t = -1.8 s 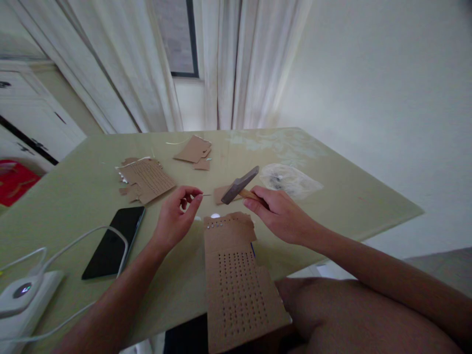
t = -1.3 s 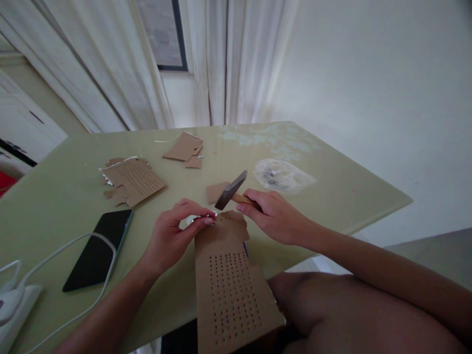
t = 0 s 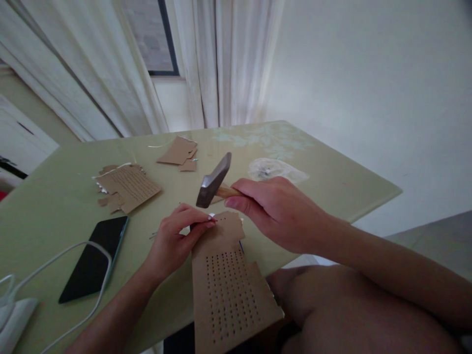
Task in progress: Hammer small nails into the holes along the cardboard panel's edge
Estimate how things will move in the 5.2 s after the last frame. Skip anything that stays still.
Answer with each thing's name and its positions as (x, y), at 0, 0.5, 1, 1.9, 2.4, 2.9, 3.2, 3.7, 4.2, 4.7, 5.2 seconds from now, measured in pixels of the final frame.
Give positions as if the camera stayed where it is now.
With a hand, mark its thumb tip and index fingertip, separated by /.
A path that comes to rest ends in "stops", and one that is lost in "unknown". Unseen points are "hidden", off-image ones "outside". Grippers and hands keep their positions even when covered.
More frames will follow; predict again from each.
wooden-handled hammer: (227, 193) (221, 210) (232, 194) (241, 193) (243, 195) (243, 196) (240, 200) (235, 204) stops
large perforated cardboard panel: (229, 284) (229, 284) (229, 284) (229, 284) (237, 277) (235, 278) (231, 282) (222, 288) stops
blue plastic tray: hidden hidden hidden (199, 256) (209, 248) (219, 240) (219, 242) (214, 249) stops
small metal nail: hidden hidden hidden hidden hidden hidden hidden hidden (192, 208) (210, 226) (208, 225)
left hand: (210, 222)/(213, 224) (210, 223)/(216, 224) (215, 232)/(216, 221) (205, 232)/(210, 215) (205, 268)/(216, 216) (207, 261)/(218, 213) (198, 245)/(209, 211) (177, 212)/(185, 214) (189, 207)/(187, 205) (205, 224)/(210, 222) (201, 223)/(211, 220)
right hand: (223, 201)/(237, 212) (222, 214)/(237, 221) (229, 199)/(241, 212) (232, 201)/(244, 207) (225, 211)/(239, 204) (229, 209)/(239, 205) (224, 217)/(236, 210) (220, 227)/(231, 216) stops

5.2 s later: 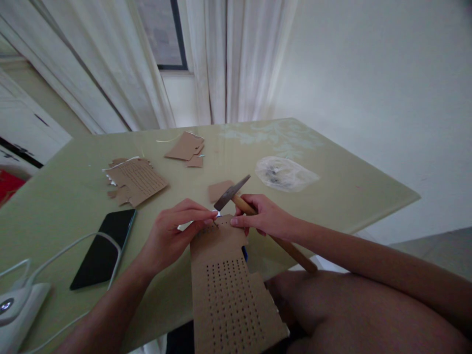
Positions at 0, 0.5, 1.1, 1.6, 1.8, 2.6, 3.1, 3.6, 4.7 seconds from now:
wooden-handled hammer: (243, 205) (242, 205) (242, 206) (243, 206) (242, 206) (242, 206) (248, 187) (241, 195) (240, 202)
left hand: (209, 219)/(219, 217) (208, 220)/(221, 218) (207, 221)/(219, 218) (207, 221)/(219, 219) (206, 221)/(219, 219) (210, 224)/(221, 220) (216, 227)/(219, 226) stops
right hand: (228, 222)/(237, 216) (227, 222)/(237, 216) (227, 224)/(239, 217) (227, 224)/(237, 217) (227, 224)/(237, 218) (227, 224)/(237, 218) (237, 199)/(253, 203) (232, 210)/(245, 212) (232, 214)/(238, 212)

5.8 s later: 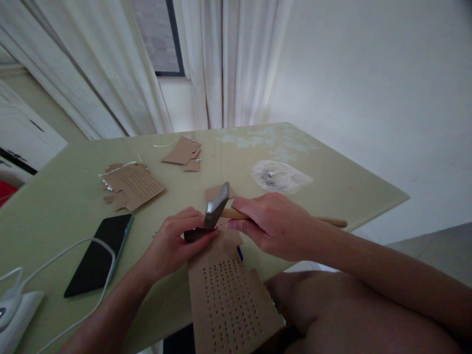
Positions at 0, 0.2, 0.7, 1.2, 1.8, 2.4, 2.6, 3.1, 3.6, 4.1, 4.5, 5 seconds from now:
wooden-handled hammer: (231, 213) (230, 216) (240, 205) (232, 213) (233, 209) (239, 205) (240, 205) (239, 203) (244, 204) (250, 206) (244, 210) (244, 210)
large perforated cardboard panel: (227, 290) (227, 290) (233, 281) (231, 281) (232, 279) stops
small metal nail: hidden hidden hidden hidden hidden hidden hidden hidden (182, 191) (206, 204) (216, 217) (221, 219)
left hand: (213, 231)/(218, 230) (213, 231)/(217, 231) (217, 242)/(218, 217) (216, 237)/(220, 219) (217, 238)/(219, 218) (203, 220)/(205, 206) (161, 201)/(160, 205) (175, 216)/(177, 220) (179, 195)/(182, 197) (201, 202)/(202, 202) (211, 214)/(218, 205) (217, 217)/(225, 209)
right hand: (229, 222)/(237, 220) (228, 223)/(240, 223) (234, 214)/(237, 210) (231, 219)/(243, 222) (232, 217)/(239, 218) (231, 213)/(238, 216) (235, 212)/(245, 218) (235, 211)/(245, 218) (238, 212)/(250, 218) (243, 215)/(256, 222) (239, 217)/(244, 219) (240, 217)/(248, 221)

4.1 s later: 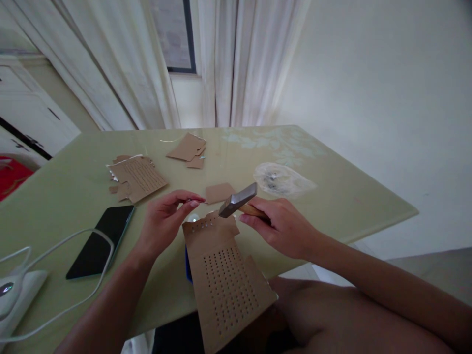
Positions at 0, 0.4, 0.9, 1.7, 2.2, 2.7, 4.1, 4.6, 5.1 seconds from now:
wooden-handled hammer: (249, 208) (243, 211) (243, 211) (245, 203) (239, 203) (233, 210) (220, 206) (222, 214) hidden
small metal nail: (206, 203) (214, 216) (218, 219) (218, 219) (219, 220) hidden hidden hidden hidden
left hand: (200, 201)/(202, 201) (209, 213)/(217, 205) (215, 217)/(223, 209) (215, 216)/(215, 212) (216, 219)/(218, 219) (216, 219)/(218, 219) (222, 231)/(221, 217) stops
right hand: (241, 217)/(253, 225) (237, 218)/(241, 221) (238, 219)/(246, 223) (240, 210)/(252, 218) (231, 211)/(243, 216) (231, 216)/(247, 223) (227, 212)/(235, 217) (226, 217)/(234, 222) unknown

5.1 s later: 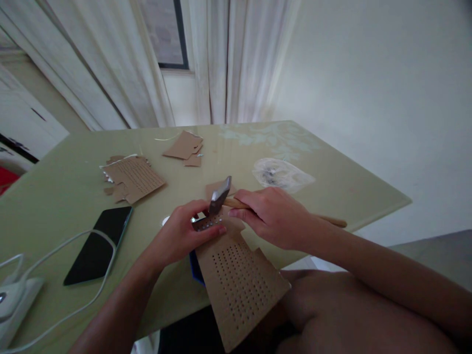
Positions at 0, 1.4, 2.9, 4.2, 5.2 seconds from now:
wooden-handled hammer: hidden (248, 193) (239, 203) (241, 195) (240, 199)
large perforated cardboard panel: (236, 274) (225, 276) (225, 276) (232, 273) (241, 271)
left hand: (224, 227)/(222, 214) (185, 207)/(186, 210) (216, 215)/(223, 215) (221, 217)/(226, 219) (224, 218)/(232, 219)

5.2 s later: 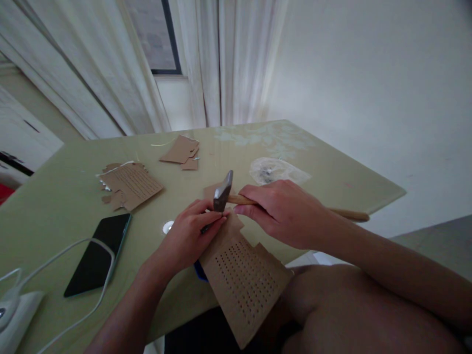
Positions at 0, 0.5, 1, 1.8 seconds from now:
wooden-handled hammer: (237, 199) (240, 197) (233, 210) (233, 179)
left hand: (223, 219)/(231, 219) (223, 220)/(231, 220) (231, 229)/(228, 216) (196, 192)/(199, 206)
right hand: (236, 207)/(249, 211) (236, 206)/(249, 211) (236, 213)/(246, 217) (234, 184)/(236, 186)

